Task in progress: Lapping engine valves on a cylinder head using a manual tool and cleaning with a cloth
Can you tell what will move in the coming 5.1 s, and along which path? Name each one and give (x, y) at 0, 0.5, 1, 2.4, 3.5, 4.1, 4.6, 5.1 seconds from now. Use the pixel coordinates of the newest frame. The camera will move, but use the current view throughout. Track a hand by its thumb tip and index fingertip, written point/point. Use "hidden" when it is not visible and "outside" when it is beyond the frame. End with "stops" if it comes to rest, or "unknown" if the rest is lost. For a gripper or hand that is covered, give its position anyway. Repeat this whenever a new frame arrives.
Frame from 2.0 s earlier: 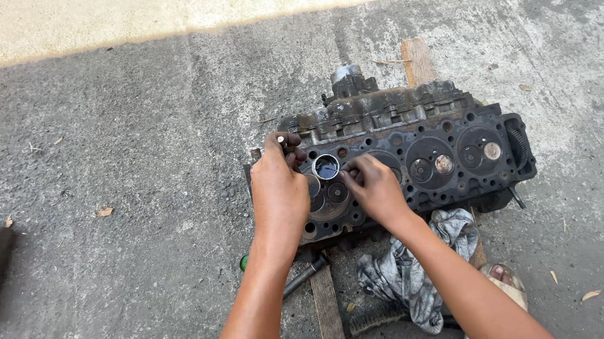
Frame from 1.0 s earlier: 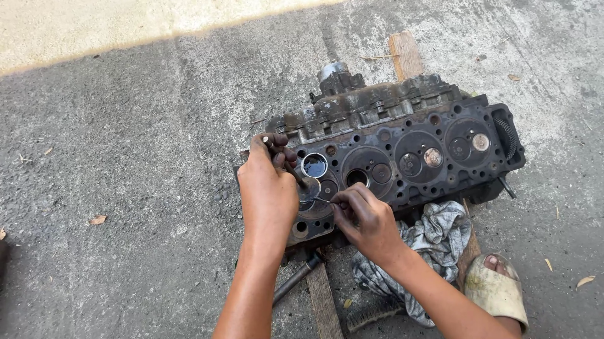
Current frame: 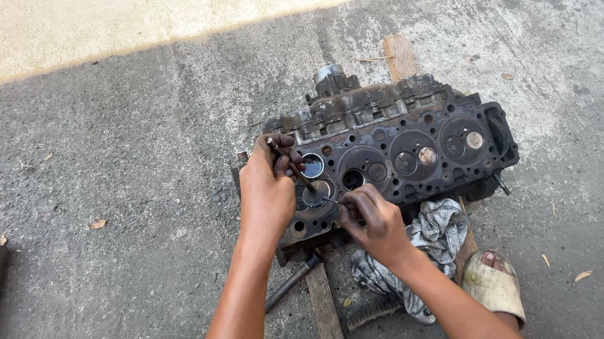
thin applicator stick: (331, 201) (316, 163) (328, 177) hidden (329, 191) (327, 198) (332, 191) (334, 176)
right hand: (342, 203)/(343, 201) (329, 165)/(331, 165) (338, 180)/(339, 178) (325, 161)/(325, 162) (341, 194)/(341, 191) (338, 199)/(338, 198) (345, 192)/(343, 190) (344, 180)/(347, 178)

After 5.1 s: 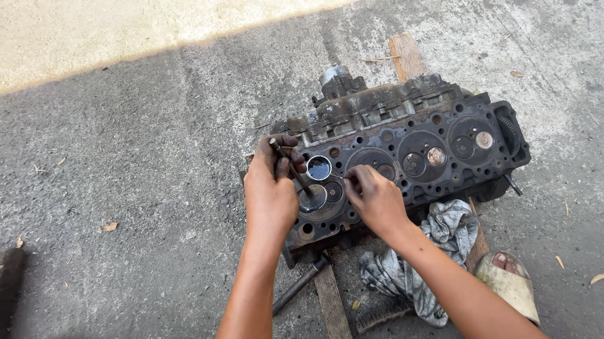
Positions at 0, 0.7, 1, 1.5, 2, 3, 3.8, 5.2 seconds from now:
metal engine valve: (299, 179) (289, 174) (291, 174) (288, 172) (288, 170) (300, 171) (287, 174) (289, 178)
thin applicator stick: (338, 177) (336, 173) (330, 199) (325, 204) (331, 195) (324, 169) (324, 204) (322, 207)
left hand: (280, 162)/(294, 146) (266, 153)/(274, 135) (269, 155)/(276, 138) (263, 155)/(269, 138) (263, 154)/(268, 138) (285, 145)/(294, 116) (262, 146)/(269, 126) (263, 149)/(269, 130)
right hand: (347, 181)/(351, 179) (347, 176)/(347, 176) (342, 201)/(341, 198) (338, 203)/(336, 202) (344, 196)/(342, 195) (332, 174)/(332, 170) (336, 211)/(337, 206) (330, 213)/(333, 209)

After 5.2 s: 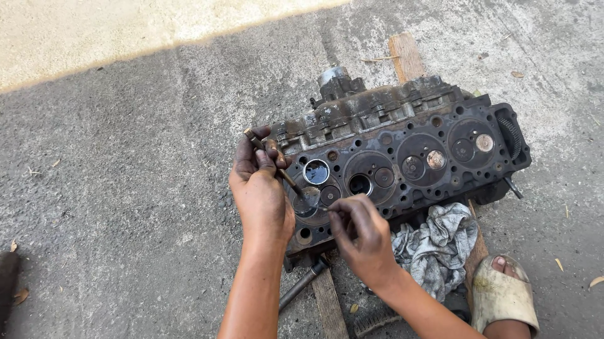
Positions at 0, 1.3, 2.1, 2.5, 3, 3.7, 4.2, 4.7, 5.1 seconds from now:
metal engine valve: (288, 179) (340, 194) (402, 189) (387, 179) (388, 186) (371, 185) (349, 186) stops
stained gray cloth: (432, 250) (432, 250) (432, 250) (432, 250) (432, 250) (432, 250) (432, 250) (432, 250) (405, 258)
left hand: (261, 149)/(268, 129) (302, 169)/(306, 153) (407, 282)/(416, 288) (419, 299)/(417, 303) (423, 310)/(414, 307) (415, 318)/(404, 318) (385, 298)/(376, 293) (374, 314)/(368, 308) (384, 272)/(376, 274)
right hand: (329, 214)/(332, 210) (362, 203)/(359, 186) (392, 198)/(389, 189) (382, 193)/(377, 183) (382, 191)/(378, 188) (395, 207)/(374, 184) (367, 210)/(347, 187) (396, 199)/(362, 188) (402, 220)/(391, 225)

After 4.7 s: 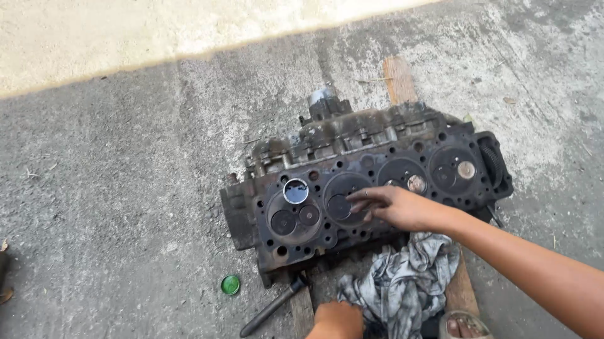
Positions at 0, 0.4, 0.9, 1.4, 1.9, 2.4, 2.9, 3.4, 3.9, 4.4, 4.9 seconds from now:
stained gray cloth: (401, 282) (388, 278) (387, 256) (363, 228) (362, 258) (365, 271) (362, 290) (372, 283) (355, 257) (354, 255) (366, 275)
suction-cup valve lapping tool: (274, 306) (274, 306) (274, 306) (274, 306) (263, 289) (321, 310) (432, 220) (459, 210) (480, 207) (489, 207) (483, 209)
left hand: (356, 325)/(352, 318) (374, 283)/(366, 284) (357, 256)/(364, 243) outside (257, 322)/(245, 292) (317, 315)/outside (333, 294)/(338, 292) (360, 263)/(368, 249) (345, 221)/(331, 196) (333, 208)/(321, 185) (361, 243)/(368, 244)
right hand: (382, 213)/(351, 199) (389, 234)/(377, 238) (389, 296)/(370, 228) (348, 199)/(343, 176) (338, 224)/(331, 205) (341, 331)/(329, 309) (439, 199)/(440, 215) (472, 180)/(479, 202) (490, 177)/(492, 200) (493, 180)/(495, 200) (487, 180)/(487, 198)

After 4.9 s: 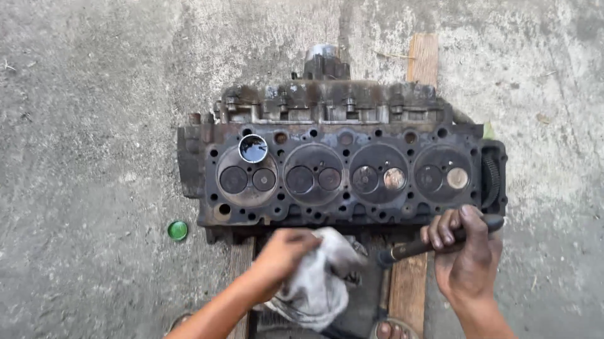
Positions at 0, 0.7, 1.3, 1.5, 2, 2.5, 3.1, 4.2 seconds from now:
stained gray cloth: (316, 278) (314, 267) (315, 273) (311, 272) (304, 264) (307, 266) (300, 257) (306, 262)
suction-cup valve lapping tool: (439, 241) (421, 241) (423, 238) (425, 236) (432, 233) (430, 231) (419, 234) (419, 231)
left hand: (315, 243)/(325, 246) (316, 215)/(305, 184) (292, 232)/(292, 198) (280, 221)/(287, 196) (265, 210)/(268, 195) (269, 249)/(258, 214) (289, 181)/(286, 175) (283, 186)/(276, 187)
right hand: (467, 209)/(461, 230) (445, 210)/(440, 228) (448, 207)/(443, 224) (452, 205)/(448, 225) (462, 204)/(458, 222) (457, 203)/(452, 221) (443, 202)/(439, 221) (443, 201)/(440, 220)

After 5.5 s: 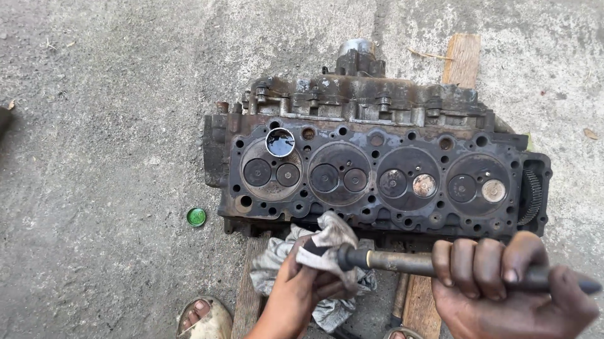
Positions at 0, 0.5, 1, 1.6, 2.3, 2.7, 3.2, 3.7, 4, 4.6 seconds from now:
stained gray cloth: (316, 266) (314, 267) (321, 244) (319, 269) (307, 278) (308, 292) stops
suction-cup valve lapping tool: (458, 268) (402, 301) (478, 275) (439, 239) (352, 184) (340, 193) (342, 182) (345, 172) (335, 179) (310, 175)
left hand: (316, 251)/(329, 241) (297, 254)/(313, 252) (290, 197)/(308, 191) (338, 240)/(336, 226) (280, 317)/(288, 295) (284, 301)/(288, 294) (335, 209)/(341, 181) (313, 191)/(314, 154) (311, 169)/(317, 117) (276, 119)/(275, 73)
right hand: (565, 270)/(513, 284) (437, 336)/outside (523, 286)/(496, 298) (461, 234)/(463, 252) (371, 165)/(365, 185) (325, 183)/(340, 199) (324, 166)/(328, 177) (332, 152)/(332, 175) (376, 133)/(340, 72) (314, 189)/(324, 129)

